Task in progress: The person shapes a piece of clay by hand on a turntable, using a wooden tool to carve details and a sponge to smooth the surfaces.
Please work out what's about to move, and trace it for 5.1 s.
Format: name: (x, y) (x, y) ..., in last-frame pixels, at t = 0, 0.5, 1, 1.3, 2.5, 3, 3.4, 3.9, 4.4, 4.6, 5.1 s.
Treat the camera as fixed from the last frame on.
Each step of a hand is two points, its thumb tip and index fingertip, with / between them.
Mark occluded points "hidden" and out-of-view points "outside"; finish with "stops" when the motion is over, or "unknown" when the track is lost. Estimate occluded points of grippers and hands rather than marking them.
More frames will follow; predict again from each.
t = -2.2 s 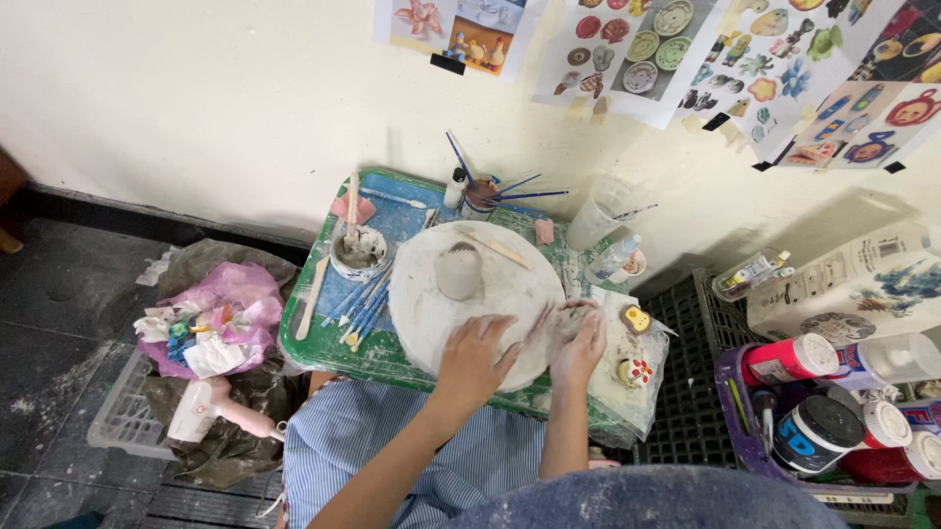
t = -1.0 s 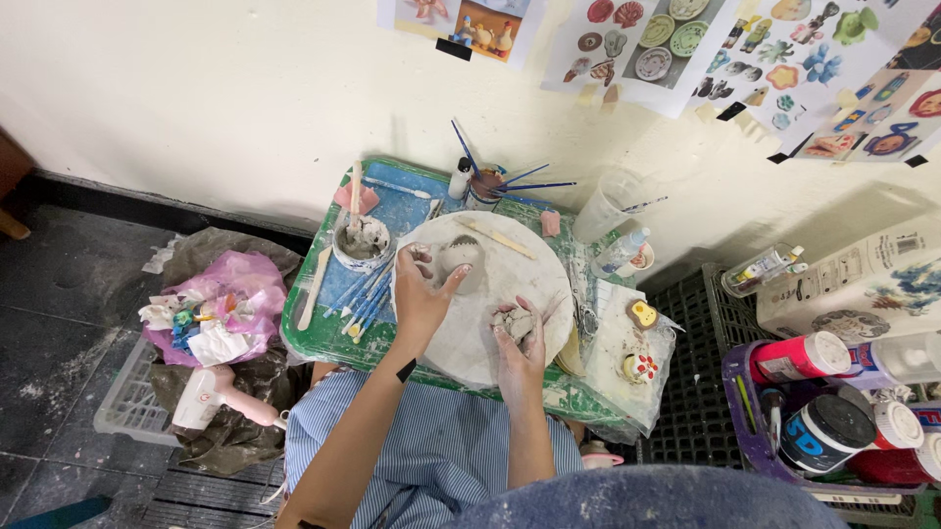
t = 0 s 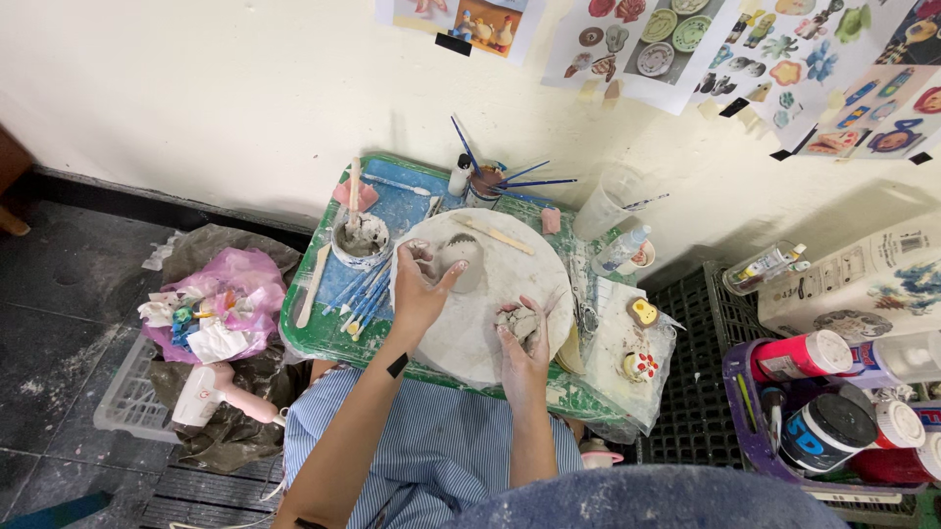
lump of gray clay: (520, 322) (521, 322) (522, 321) (527, 320) (485, 335) (487, 329) (460, 322) (501, 335) (536, 336) (506, 338) (477, 328)
left hand: (464, 268)/(426, 250) (467, 265)/(427, 246) (440, 279)/(415, 251) (439, 288)/(416, 253) (492, 360)/(480, 312) (489, 348)/(482, 314) (476, 336)/(468, 314) (482, 362)/(492, 341) (474, 354)/(480, 318) (473, 352)/(477, 307) (497, 343)/(478, 320)
right hand: (501, 329)/(519, 299) (501, 329)/(519, 300) (503, 329)/(521, 298) (515, 325)/(535, 295) (502, 333)/(490, 303) (498, 321)/(487, 310) (554, 327)/(538, 280) (519, 329)/(515, 313) (571, 322)/(538, 326) (526, 329)/(512, 322) (531, 363)/(517, 301)

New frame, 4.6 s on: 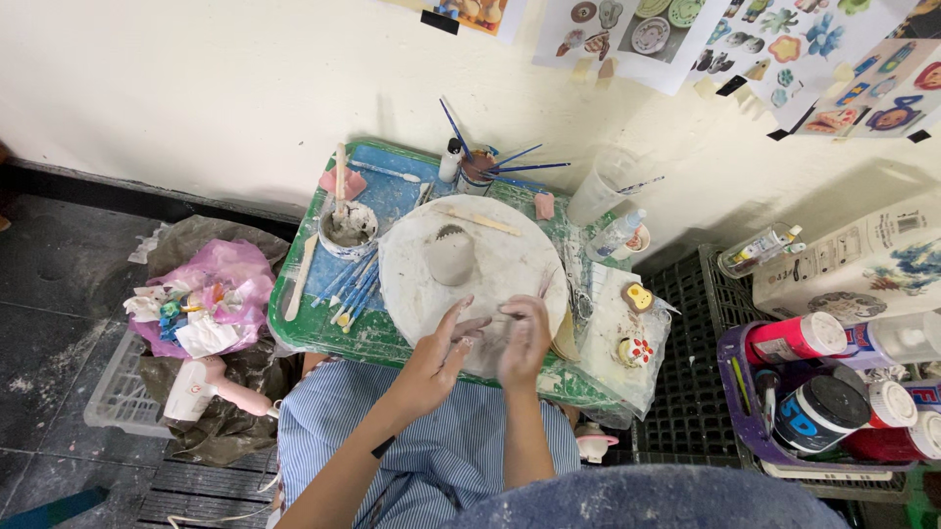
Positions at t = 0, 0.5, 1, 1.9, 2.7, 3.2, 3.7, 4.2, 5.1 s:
lump of gray clay: (500, 329) (470, 320) (467, 323) (413, 334) (421, 330) (570, 348) (534, 313) (528, 322) (552, 315)
thin pink sculpting tool: (544, 284) (544, 284) (544, 284) (544, 284) (544, 284) (544, 284) (362, 277) (398, 271) (398, 271)
left hand: (466, 345)/(469, 298) (491, 335)/(471, 312) (482, 321)/(472, 316) (423, 332)/(431, 305) (420, 327)/(422, 305) (505, 336)/(506, 295) (370, 293)/(344, 260) (400, 285)/(381, 254) (396, 297)/(380, 267)
right hand: (520, 320)/(506, 313) (525, 355)/(510, 291) (508, 332)/(499, 289) (542, 297)/(520, 307) (438, 314)/(444, 311) (610, 323)/(578, 327) (533, 299)/(533, 297) (526, 323)/(532, 307) (575, 310)/(553, 297)

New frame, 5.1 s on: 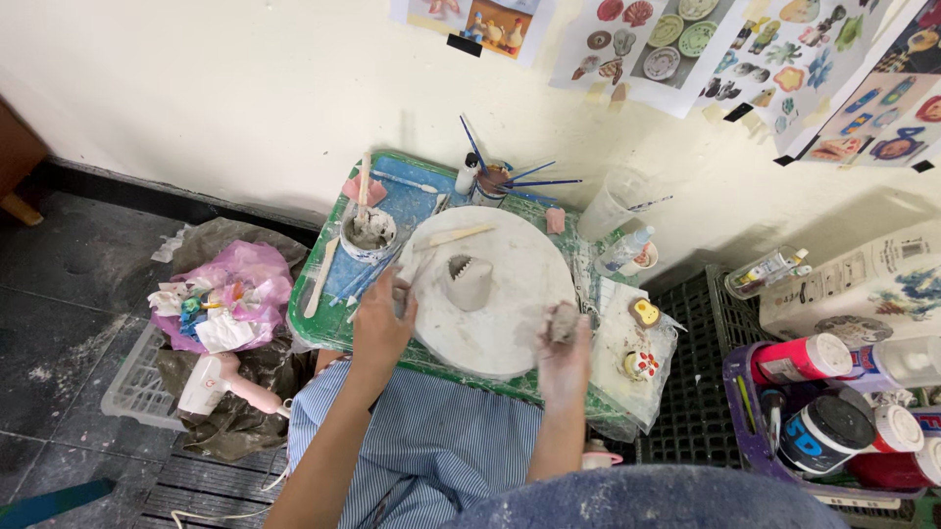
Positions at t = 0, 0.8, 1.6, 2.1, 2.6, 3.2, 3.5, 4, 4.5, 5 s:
lump of gray clay: (562, 322) (556, 306) (541, 295) (541, 295) (540, 293) (542, 292) (533, 294) (544, 294) (522, 297) (535, 293)
clay shark head sculpture: (468, 282) (468, 282) (478, 257) (473, 254) (471, 252) stops
left hand: (412, 296)/(399, 267) (422, 303)/(410, 276) (477, 314)/(459, 265) (477, 315)/(457, 265) (476, 313)/(455, 264) (474, 312)/(454, 263) (469, 307)/(452, 259) stops
right hand: (584, 318)/(562, 304) (567, 304)/(563, 289) (505, 297)/(509, 279) (508, 298)/(508, 278) (507, 297)/(508, 276) (510, 294)/(507, 276) (496, 299)/(502, 268) (513, 287)/(510, 269) (491, 293)/(503, 256) (501, 299)/(509, 273)

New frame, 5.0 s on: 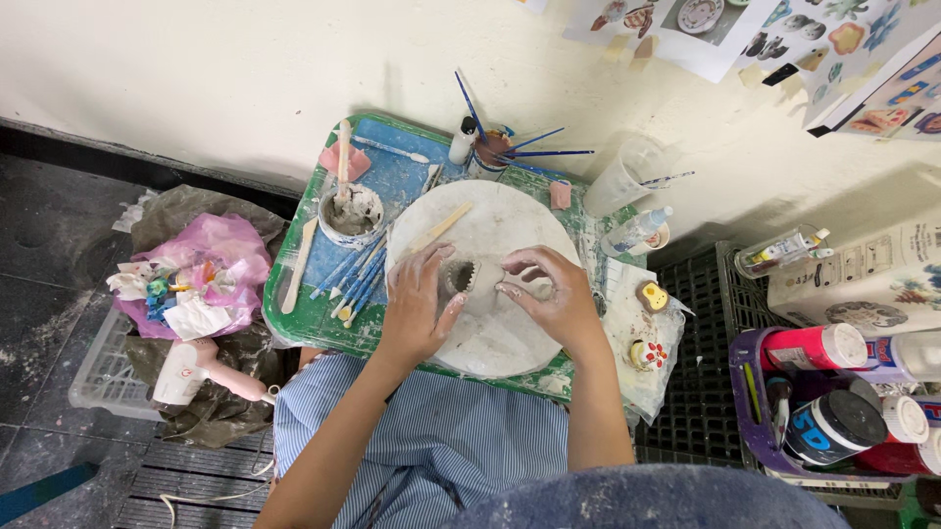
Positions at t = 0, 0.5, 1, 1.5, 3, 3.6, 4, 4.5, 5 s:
lump of gray clay: (538, 285) (539, 285) hidden hidden (523, 308) (534, 325) (541, 337) (510, 319) (565, 333)
left hand: (464, 299)/(445, 248) (463, 300)/(444, 249) (463, 300)/(446, 248) (463, 300)/(446, 248) (462, 296)/(446, 246) (459, 295)/(443, 245) (448, 282)/(436, 238) (448, 345)/(438, 308) (478, 366)/(469, 330)
right hand: (501, 292)/(510, 263) (506, 292)/(506, 265) (506, 285)/(500, 272) (505, 286)/(500, 270) (506, 308)/(501, 272) (486, 323)/(478, 292) (521, 324)/(530, 313) (498, 326)/(519, 300) (592, 324)/(575, 312)

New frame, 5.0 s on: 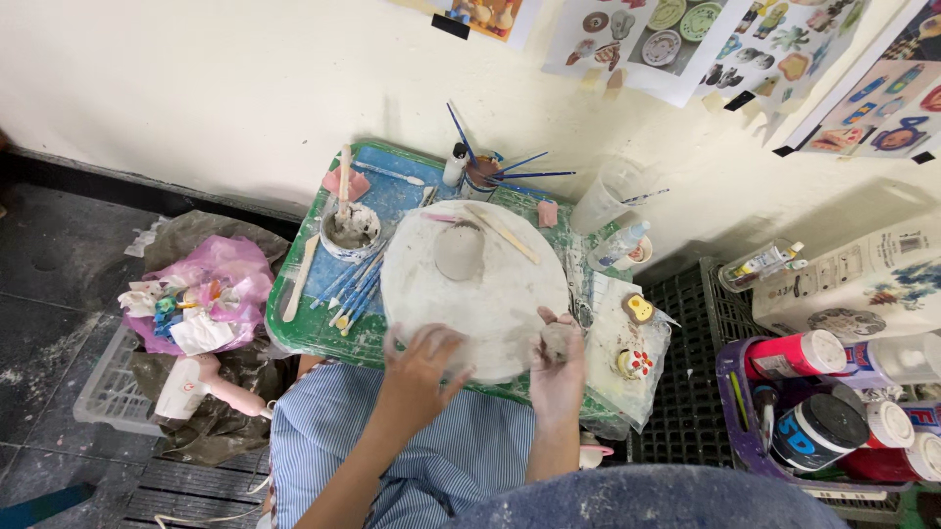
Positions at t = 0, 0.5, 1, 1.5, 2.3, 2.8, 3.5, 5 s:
lump of gray clay: (554, 339) (536, 342) (526, 337) (454, 334) (553, 358) (530, 375) (487, 361) (569, 286)
blue sculpting tool with white tips: (363, 301) (363, 301) (363, 301) (363, 301) (363, 301) (363, 301) (363, 301) (366, 365)
left hand: (470, 372)/(460, 338) (475, 372)/(467, 328) (491, 383)/(486, 337) (468, 335)/(463, 320) (517, 398)/(511, 377) (525, 389)/(521, 383) (517, 360)/(503, 354) (366, 388)/(334, 338)
right hand: (580, 331)/(564, 319) (521, 326)/(525, 325) (532, 335)/(535, 313) (518, 352)/(502, 306) (591, 339)/(568, 344) (581, 354)/(542, 370) (548, 368)/(539, 324) (454, 359)/(468, 365)

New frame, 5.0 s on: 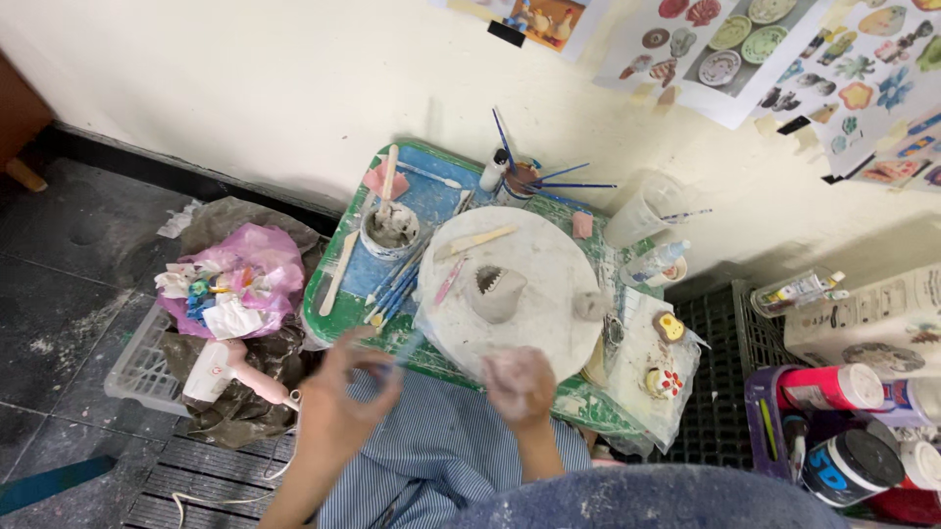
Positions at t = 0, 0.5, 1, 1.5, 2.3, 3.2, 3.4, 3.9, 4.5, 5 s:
lump of gray clay: (590, 306) (590, 306) (590, 306) (590, 306) (590, 306) (590, 306) (590, 306) (590, 306) (590, 306) (578, 346)
clay shark head sculpture: (496, 292) (496, 292) (510, 283) (508, 284) (508, 286) (508, 287) (508, 286) (508, 286) (505, 283) (498, 269)
blue sculpting tool with white tips: (400, 357) (586, 310) (576, 327) (574, 325) (576, 324) (580, 321) (576, 321) (558, 312) (574, 321) (590, 372)
left hand: (398, 379)/(372, 328) (507, 313)/(490, 256) (512, 306)/(498, 249) (511, 307)/(500, 253) (512, 308)/(498, 255) (510, 308)/(498, 256) (510, 308)/(498, 257) (508, 307)/(502, 260) (500, 305)/(490, 246) (484, 300)/(475, 261)
right hand: (482, 360)/(497, 366) (592, 309)/(587, 300) (564, 317)/(570, 314) (559, 314)/(566, 313) (558, 313)/(569, 313) (568, 310)/(570, 310) (566, 310)/(569, 310) (534, 301)/(544, 289) (549, 308)/(560, 299) (555, 354)/(585, 338)

